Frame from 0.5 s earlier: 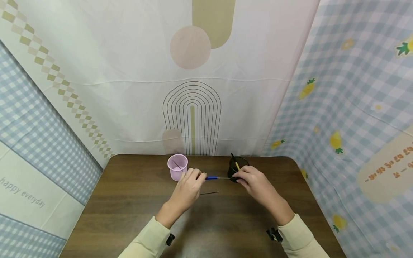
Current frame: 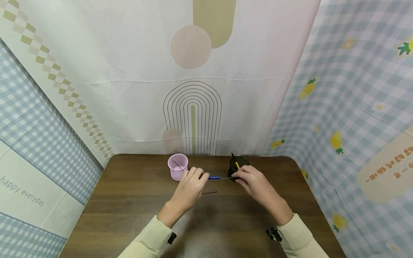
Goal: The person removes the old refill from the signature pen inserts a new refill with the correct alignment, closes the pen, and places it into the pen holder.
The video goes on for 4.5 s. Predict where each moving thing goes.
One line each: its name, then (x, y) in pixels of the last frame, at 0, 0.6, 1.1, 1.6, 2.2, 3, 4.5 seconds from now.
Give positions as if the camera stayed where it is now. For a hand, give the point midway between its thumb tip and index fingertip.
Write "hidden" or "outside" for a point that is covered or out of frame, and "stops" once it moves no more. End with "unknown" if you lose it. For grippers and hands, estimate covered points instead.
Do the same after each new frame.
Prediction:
blue signature pen: (212, 178) (217, 177) (220, 179) stops

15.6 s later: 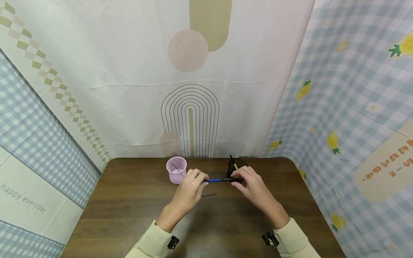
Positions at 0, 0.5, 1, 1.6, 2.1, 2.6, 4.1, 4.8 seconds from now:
blue signature pen: (216, 180) (216, 181) (216, 181) (216, 181) (217, 181) (217, 182) (220, 180) (225, 169)
black pen grip section with refill: (228, 180) (228, 180) (227, 181) (228, 181) (228, 181) (227, 183) (229, 180) (239, 168)
right hand: (233, 180) (234, 181) (233, 181) (232, 181) (234, 182) (233, 184) (226, 180) (238, 169)

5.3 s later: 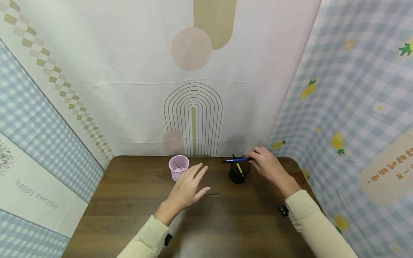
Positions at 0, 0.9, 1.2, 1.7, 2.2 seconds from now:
left hand: (210, 177) (209, 189) (210, 192) (216, 193) (221, 187)

